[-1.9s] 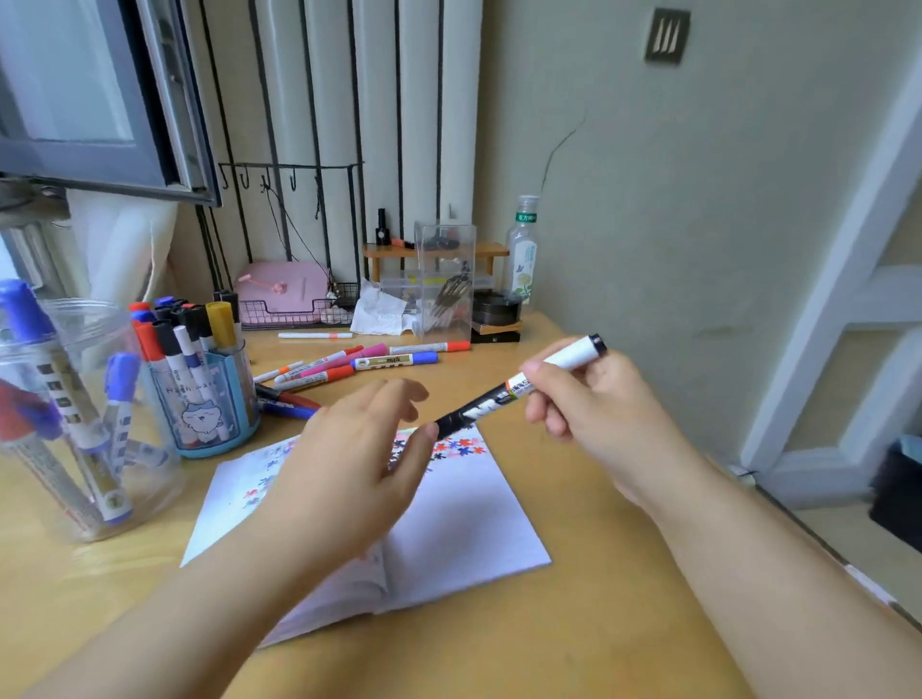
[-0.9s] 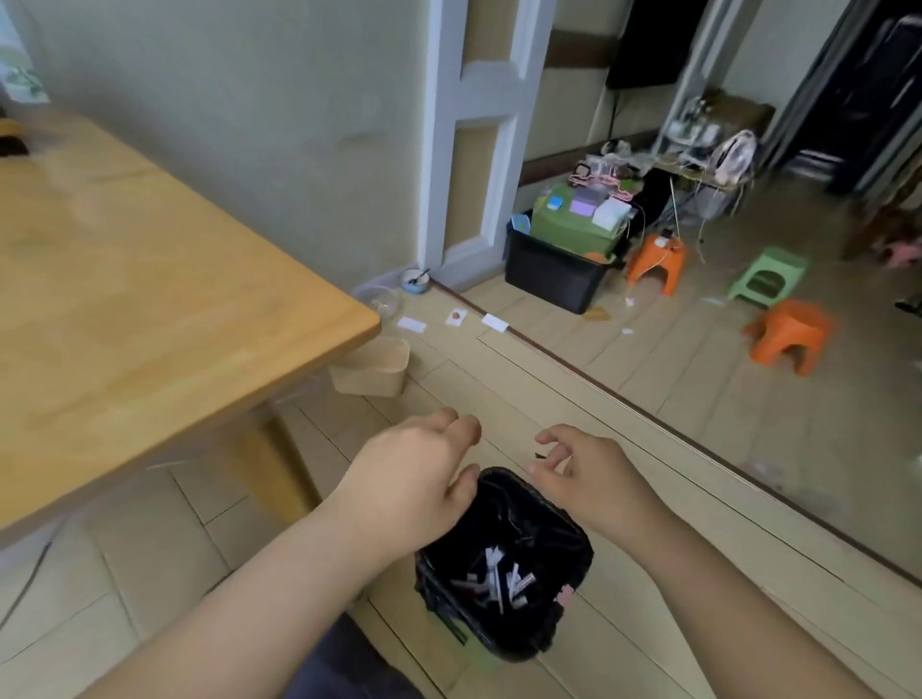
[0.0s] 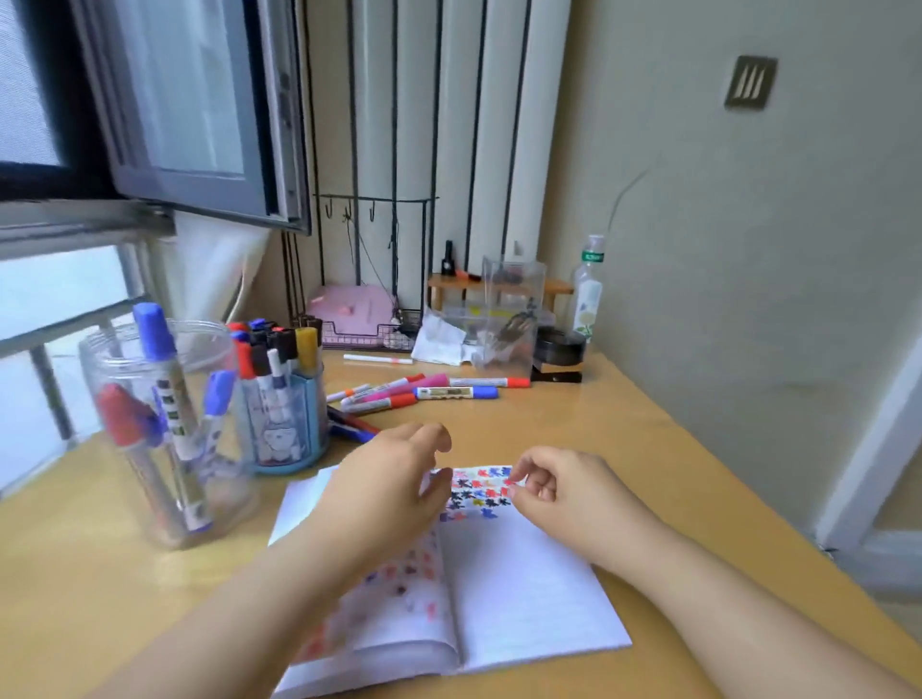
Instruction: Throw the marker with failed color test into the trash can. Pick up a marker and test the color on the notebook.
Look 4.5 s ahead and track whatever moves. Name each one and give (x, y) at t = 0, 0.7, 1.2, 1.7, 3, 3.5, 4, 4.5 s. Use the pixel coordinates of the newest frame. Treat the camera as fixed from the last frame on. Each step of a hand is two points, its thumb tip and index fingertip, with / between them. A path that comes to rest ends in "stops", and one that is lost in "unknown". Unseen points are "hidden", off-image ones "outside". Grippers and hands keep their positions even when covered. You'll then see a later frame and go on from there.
black marker with red cap: (351, 421) (352, 421) (380, 409) (490, 423) (522, 454) (552, 457) (544, 471) (541, 475)
left hand: (453, 454)/(454, 432) (380, 466)/(370, 480) (383, 469)/(373, 477) (409, 448)/(406, 451) (439, 497)/(431, 504) (452, 513)/(430, 524) (452, 519)/(440, 525) (452, 522)/(442, 528)
right hand: (509, 487)/(507, 484) (358, 412)/(366, 414) (393, 416)/(409, 417) (488, 417)/(486, 417) (520, 453)/(507, 421) (506, 458)/(510, 471) (502, 478)/(523, 492) (497, 485)/(519, 498)

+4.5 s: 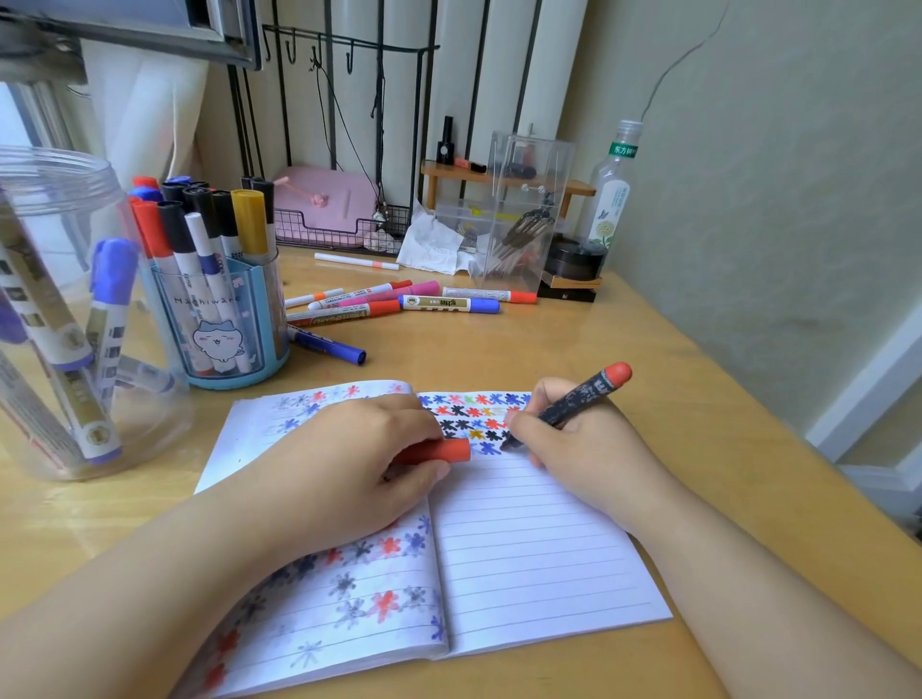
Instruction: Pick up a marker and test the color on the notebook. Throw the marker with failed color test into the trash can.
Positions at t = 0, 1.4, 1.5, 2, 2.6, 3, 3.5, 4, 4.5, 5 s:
black marker with red cap: (569, 406) (525, 391) (516, 400) (506, 402) hidden hidden hidden hidden hidden hidden
left hand: (452, 463)/(435, 466) (462, 416)/(450, 440) (464, 421)/(447, 446) (476, 417)/(467, 384) unknown
right hand: (506, 415)/(535, 433) (541, 347)/(544, 381) (522, 361)/(531, 391) (498, 369)/(495, 403) unknown

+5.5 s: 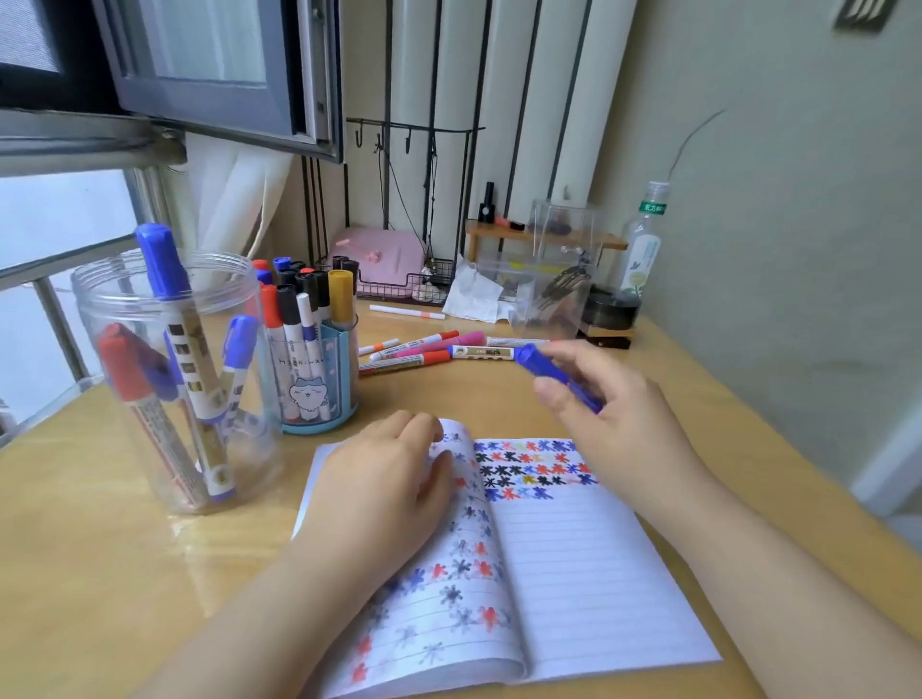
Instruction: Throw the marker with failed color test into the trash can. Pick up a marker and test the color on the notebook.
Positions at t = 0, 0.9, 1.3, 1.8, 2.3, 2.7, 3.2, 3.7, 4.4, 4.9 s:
blue and white marker: (562, 379) (505, 497) (542, 512) (556, 505) (596, 451) (637, 478) (659, 433) (635, 459) (639, 459) (659, 478)
left hand: (444, 457)/(430, 460) (501, 496)/(478, 503) (520, 504)/(497, 515) (499, 496)/(474, 518) (494, 473)/(476, 501) (507, 530)/(491, 528) (510, 534)/(499, 529) (516, 535)/(492, 534) (517, 540)/(500, 535) (503, 490)/(501, 495)
right hand: (532, 380)/(520, 363) (495, 509)/(493, 504) (503, 509)/(502, 518) (494, 518)/(511, 524) (564, 438)/(539, 425) (595, 428)/(564, 417) (568, 455)/(595, 465) (565, 465)/(588, 479) (572, 467)/(595, 480) (594, 464)/(604, 479)

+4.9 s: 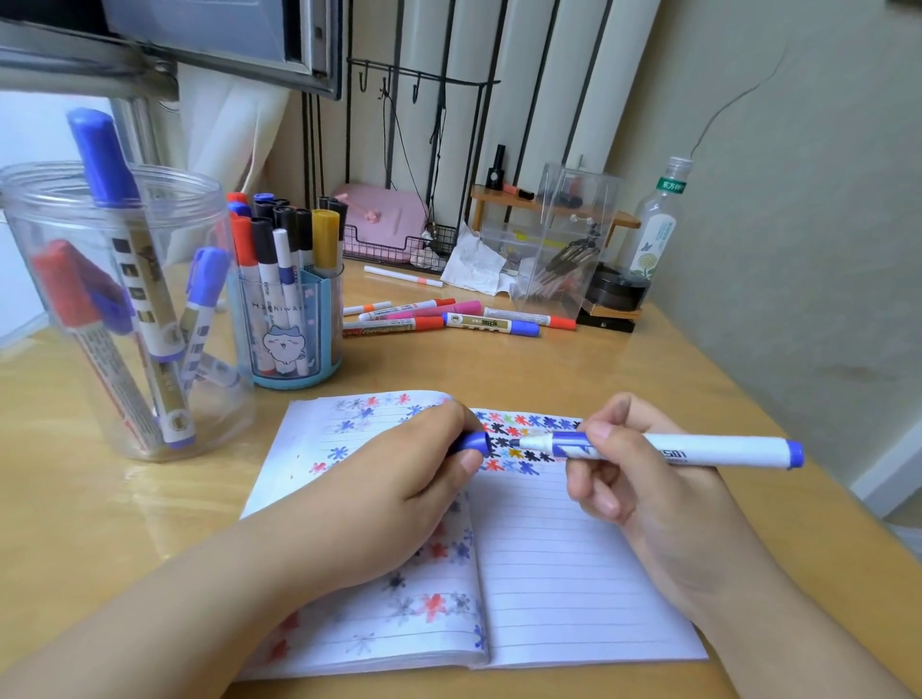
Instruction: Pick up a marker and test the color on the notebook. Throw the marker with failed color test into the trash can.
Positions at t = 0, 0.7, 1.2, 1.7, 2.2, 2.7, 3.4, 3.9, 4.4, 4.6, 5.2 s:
blue and white marker: (663, 450) (638, 462) (639, 459) outside hidden hidden hidden hidden hidden hidden hidden
red-capped white marker with gold label: (395, 326) (395, 326) (395, 326) (395, 326) (395, 326) (395, 326) (395, 326) (395, 326) (395, 326) (390, 330) (502, 339)
left hand: (484, 455)/(481, 462) (535, 481)/(524, 490) (525, 470)/(513, 485) outside/(837, 647) unknown
right hand: (588, 434)/(598, 451) (579, 451)/(601, 476) (576, 448)/(566, 461) outside unknown

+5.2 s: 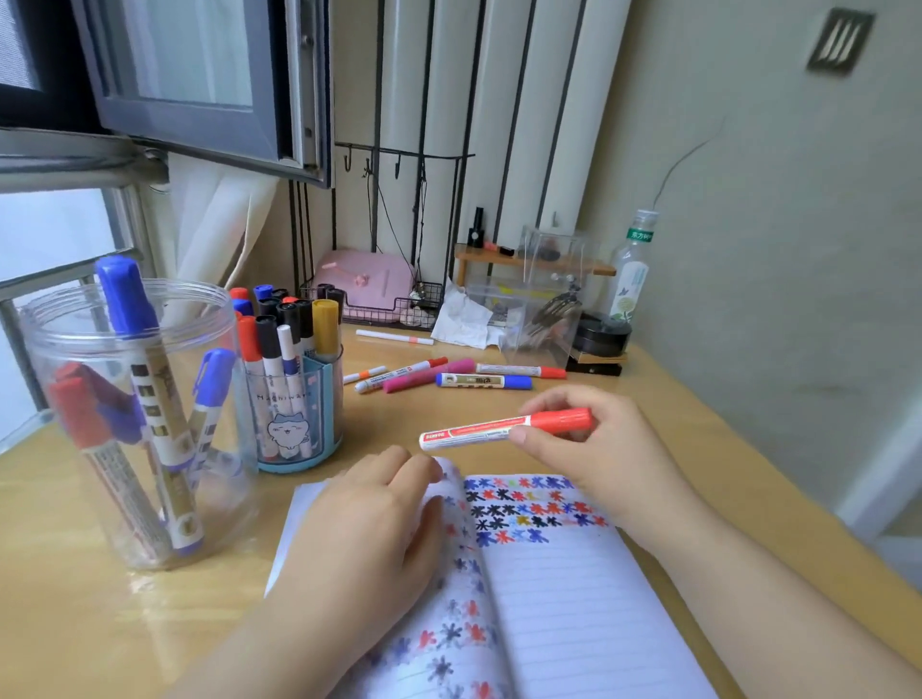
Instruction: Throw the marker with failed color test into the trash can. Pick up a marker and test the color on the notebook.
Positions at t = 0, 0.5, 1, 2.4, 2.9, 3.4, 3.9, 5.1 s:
red-capped white marker with gold label: (507, 428) (545, 533) (519, 564) (508, 584) (595, 514) (621, 464) (628, 492) (622, 498)
left hand: (435, 503)/(427, 503) (486, 525)/(481, 483) (495, 550)/(475, 558) (498, 587)/(484, 613) (474, 550)/(444, 550) (496, 594)/(482, 581) (508, 605)/(501, 582) (510, 612)/(497, 589)
right hand: (502, 433)/(512, 421) (525, 540)/(509, 502) (507, 577)/(513, 574) (496, 590)/(511, 593) (563, 509)/(534, 452) (575, 496)/(555, 469) (565, 496)/(586, 515) (567, 505)/(594, 524)

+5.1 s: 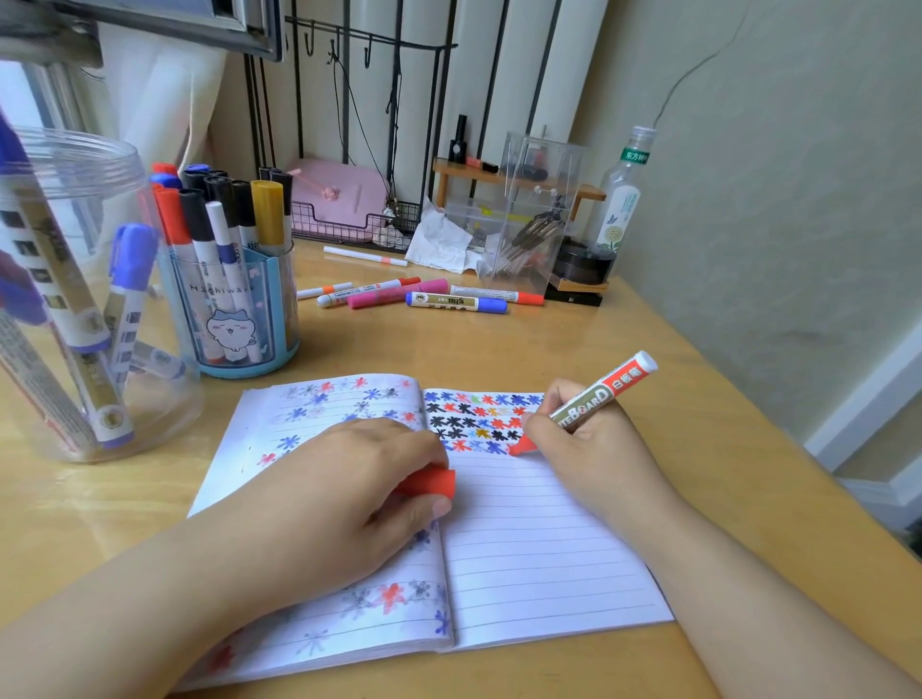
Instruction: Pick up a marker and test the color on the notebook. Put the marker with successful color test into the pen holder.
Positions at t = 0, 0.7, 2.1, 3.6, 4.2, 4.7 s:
red-capped white marker with gold label: (583, 405) (614, 382) (398, 392) (137, 318) stops
left hand: (453, 502)/(446, 486) (441, 431)/(437, 444) (368, 371)/(344, 380) (358, 336)/(350, 332) (411, 371)/(398, 388) (407, 377)/(398, 388)
right hand: (527, 413)/(553, 429) (518, 380)/(531, 388) (377, 424)/(381, 403) (444, 326)/(440, 329) (487, 296)/(469, 283) (458, 303)/(457, 294)

